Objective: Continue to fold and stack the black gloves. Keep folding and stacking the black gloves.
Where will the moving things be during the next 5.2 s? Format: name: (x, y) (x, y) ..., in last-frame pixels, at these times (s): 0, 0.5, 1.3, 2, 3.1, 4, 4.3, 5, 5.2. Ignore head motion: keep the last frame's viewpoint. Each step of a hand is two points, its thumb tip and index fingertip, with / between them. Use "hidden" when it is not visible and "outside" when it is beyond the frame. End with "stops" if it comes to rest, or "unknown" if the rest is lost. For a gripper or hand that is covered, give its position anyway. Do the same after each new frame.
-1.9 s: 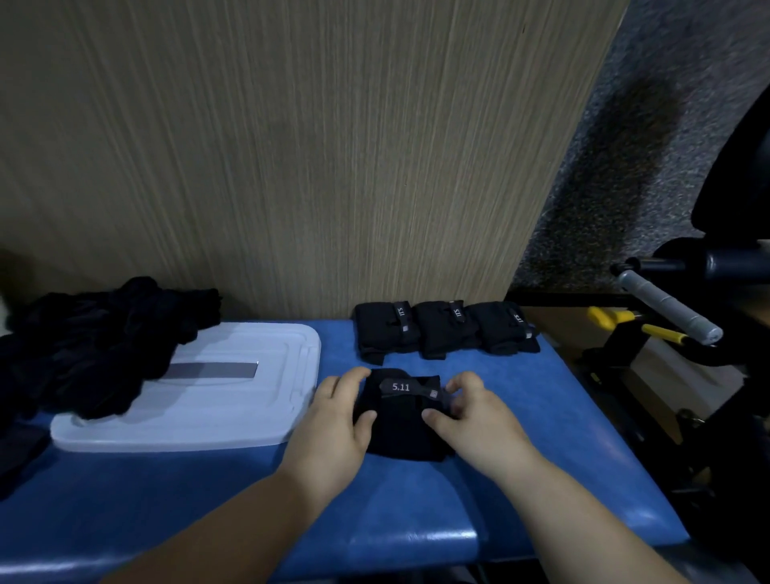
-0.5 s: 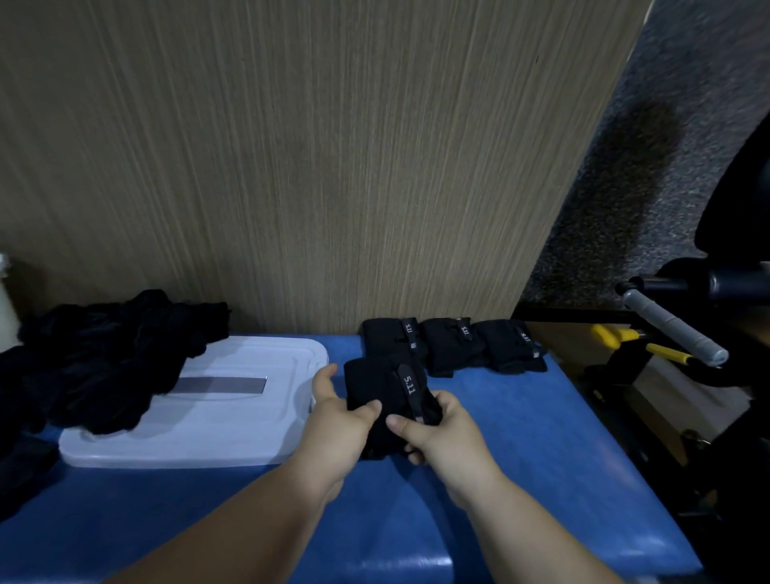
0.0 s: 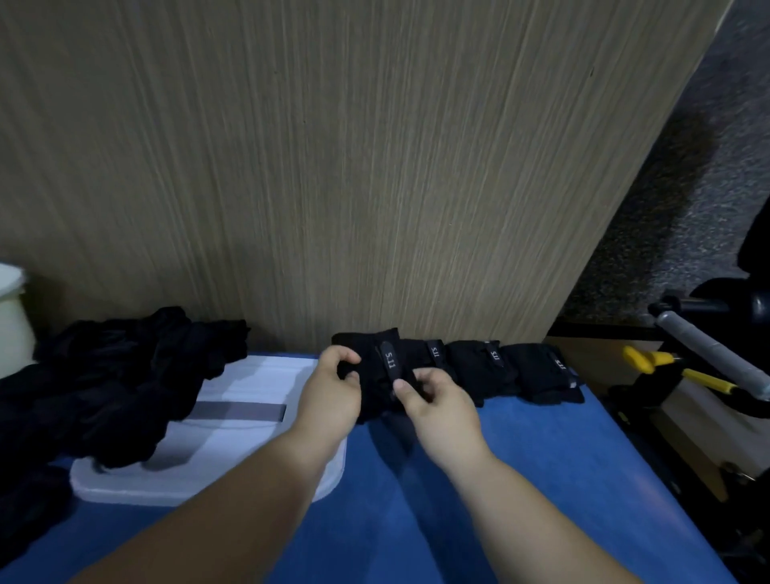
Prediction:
folded pair of black gloves: (373, 371) (372, 339) (424, 355) (409, 353) stops
black fingerless glove: (120, 434) (120, 434) (120, 434) (120, 434) (120, 434) (100, 429) (94, 427) (241, 437) (331, 449)
left hand: (350, 371)/(359, 356) (355, 339)/(361, 322) (415, 351)/(411, 328) (400, 348)/(393, 328) (403, 349)/(393, 330) (132, 444)/(148, 414) (109, 451)/(67, 405) (238, 453)/(235, 427) (323, 488)/(329, 446)
right hand: (399, 377)/(404, 378) (399, 347)/(408, 331) (436, 360)/(445, 328) (414, 365)/(422, 335) (417, 363)/(427, 334) (254, 431)/(247, 425) (152, 430)/(154, 411) (248, 442)/(246, 428) (344, 456)/(345, 443)

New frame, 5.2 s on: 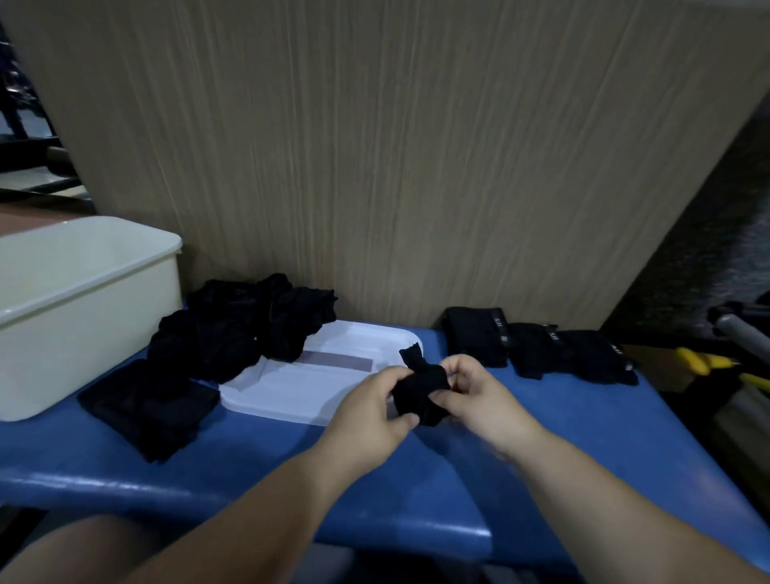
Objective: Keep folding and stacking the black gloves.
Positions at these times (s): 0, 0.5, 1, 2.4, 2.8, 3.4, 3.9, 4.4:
black fingerless glove: (420, 390) (499, 418) (502, 429) (490, 420) (502, 407) (517, 411) (497, 409) (493, 417)
left hand: (417, 417)/(423, 385) (478, 422)/(482, 416) (477, 435)/(493, 411) (468, 389)/(473, 394) (467, 387)/(471, 397) (497, 404)/(488, 391) (490, 411)/(491, 403) (487, 415)/(502, 402)
right hand: (431, 396)/(434, 385) (509, 420)/(528, 417) (521, 441)/(521, 425) (528, 422)/(532, 422) (549, 400)/(551, 400) (547, 389)/(556, 396) (517, 411)/(543, 410) (510, 421)/(519, 416)

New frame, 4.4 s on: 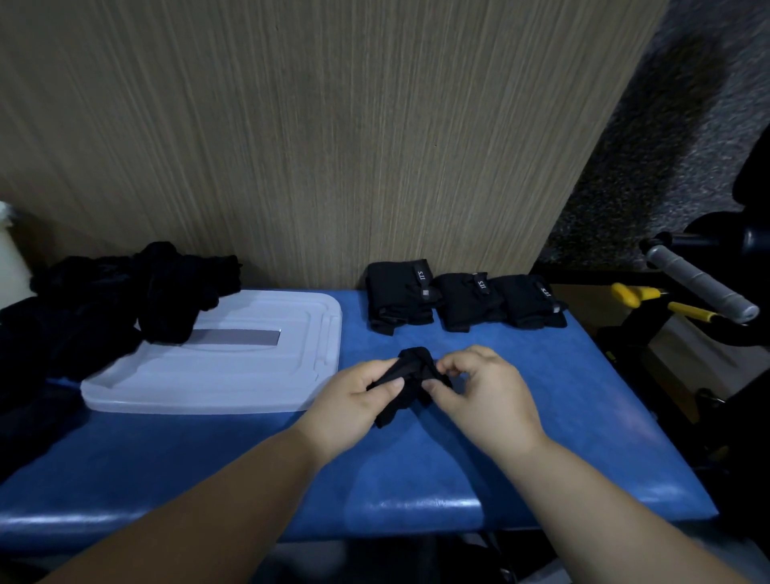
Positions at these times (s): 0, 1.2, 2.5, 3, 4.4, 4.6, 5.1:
black fingerless glove: (409, 379) (424, 364) (428, 367) (435, 362) (425, 373) (431, 381) (445, 400)
left hand: (399, 379)/(416, 363) (407, 336)/(404, 332) (412, 368)/(419, 366) (430, 374)/(428, 353) (403, 358)/(403, 348) (411, 364)/(412, 342) (411, 388)/(406, 339)
right hand: (424, 382)/(433, 376) (452, 352)/(445, 340) (438, 370)/(458, 355) (445, 372)/(466, 354) (471, 386)/(464, 350) (450, 367)/(457, 353) (468, 402)/(477, 340)

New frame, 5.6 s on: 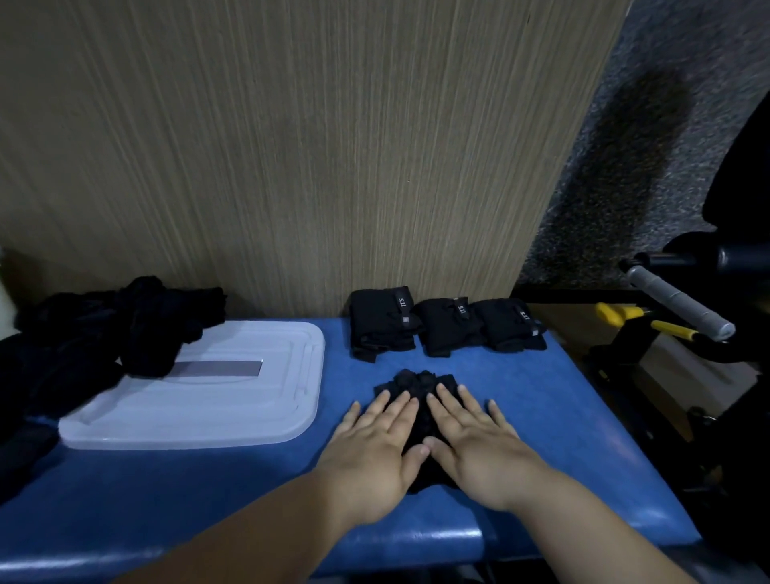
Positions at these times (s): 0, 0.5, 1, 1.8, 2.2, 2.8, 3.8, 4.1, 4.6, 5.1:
black fingerless glove: (425, 424) (488, 415) (472, 389) (526, 405) stops
black fingerless glove: (149, 352) (149, 352) (149, 352) (149, 352) (152, 355) (232, 396) (393, 397) (402, 393) (396, 402) (400, 405)
crumpled black glove: hidden hidden hidden (160, 314) (160, 314) (211, 345) (222, 347) stops
left hand: (423, 438)/(416, 390) (497, 429)/(485, 387) (437, 407)/(426, 367) (138, 380)/(116, 348) (135, 365)/(137, 344) (217, 377)/(218, 360) (380, 402)/(383, 400) (399, 402)/(400, 387) (387, 399)/(369, 407) (385, 398)/(372, 404)
right hand: (428, 435)/(430, 390) (502, 423)/(498, 378) (469, 398)/(455, 377) (166, 365)/(180, 353) (152, 348)/(181, 339) (243, 402)/(225, 375) (387, 418)/(396, 380) (409, 415)/(411, 393) (398, 429)/(414, 417) (404, 404)/(433, 410)

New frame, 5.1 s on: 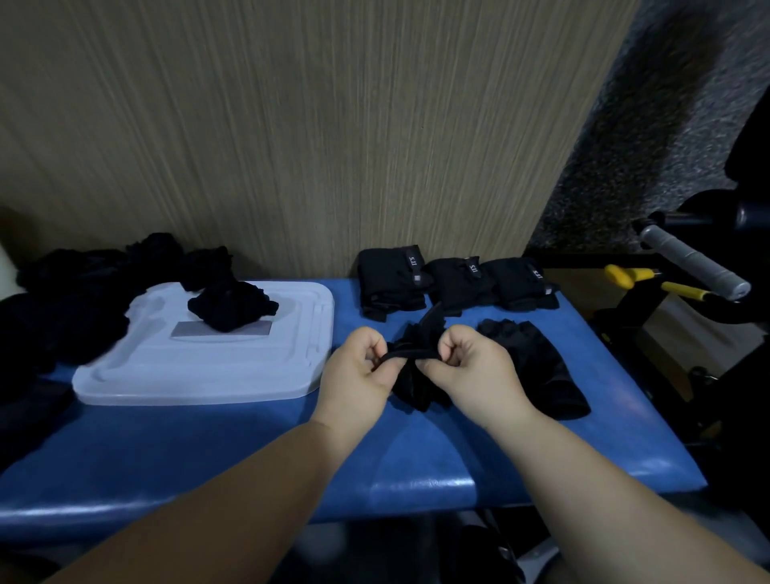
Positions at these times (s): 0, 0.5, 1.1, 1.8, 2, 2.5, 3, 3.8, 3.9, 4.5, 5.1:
black fingerless glove: (539, 365) (539, 365) (539, 365) (539, 365) (539, 365) (539, 365) (539, 365) (539, 365) (523, 372) (470, 358) (448, 356)
black fingerless glove: (415, 361) (430, 352) (414, 341) (403, 350) (379, 338) (417, 361) (431, 376) (436, 410) stops
left hand: (399, 355)/(387, 360) (421, 390)/(419, 355) (378, 351)/(376, 348) (374, 335)/(388, 340) (347, 315)/(368, 318) (388, 327)/(411, 332) (410, 343)/(385, 302) (434, 368)/(449, 339) (441, 377)/(459, 350) (429, 357)/(439, 355) (443, 343)/(420, 323)
right hand: (419, 361)/(448, 366) (449, 337)/(461, 343) (438, 351)/(448, 348) (443, 360)/(426, 353) (465, 358)/(455, 360) (435, 348)/(450, 339) (450, 361)/(456, 348) (544, 340)/(550, 333) (544, 358)/(567, 356) (486, 325)/(473, 330) (458, 346)/(480, 342)

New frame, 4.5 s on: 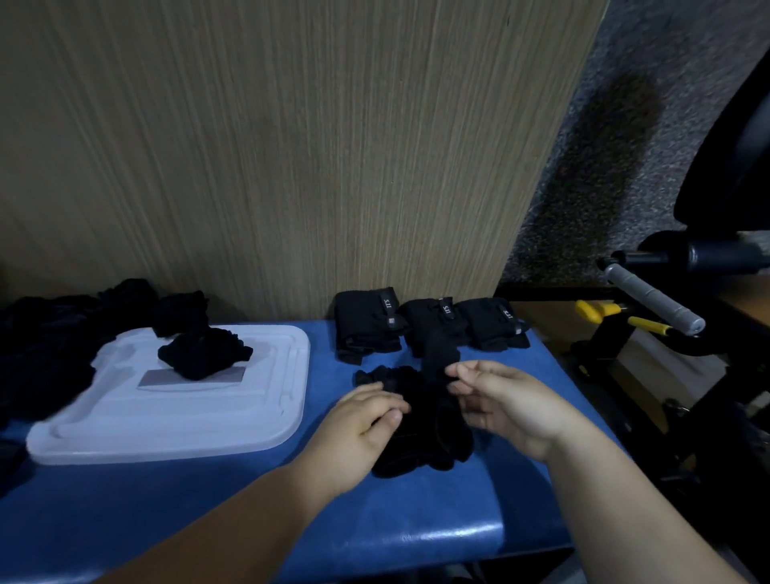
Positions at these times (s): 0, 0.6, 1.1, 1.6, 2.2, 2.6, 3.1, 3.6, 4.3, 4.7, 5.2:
black fingerless glove: (445, 400) (421, 395) (410, 391) (389, 402) (393, 409) (393, 412) (403, 409) (402, 388) (394, 394) (380, 405) (389, 415)
black fingerless glove: (407, 434) (407, 434) (407, 434) (407, 434) (407, 434) (407, 434) (411, 460) (409, 412) (401, 425) (392, 432) (391, 451)
left hand: (402, 403)/(412, 399) (416, 388)/(394, 367) (407, 408)/(411, 372) (386, 410)/(381, 383) (397, 413)/(408, 382) (383, 418)/(388, 382) (371, 444)/(402, 409) (383, 396)/(382, 406) (393, 406)/(406, 363) (389, 431)/(383, 378) (372, 398)/(347, 367)
right hand: (455, 371)/(444, 374) (431, 390)/(453, 383) (431, 375)/(426, 383) (429, 387)/(437, 376) (413, 406)/(397, 378) (422, 408)/(416, 380) (469, 440)/(425, 405) (421, 437)/(415, 390) (422, 393)/(428, 344) (408, 400)/(403, 365) (412, 410)/(432, 388)

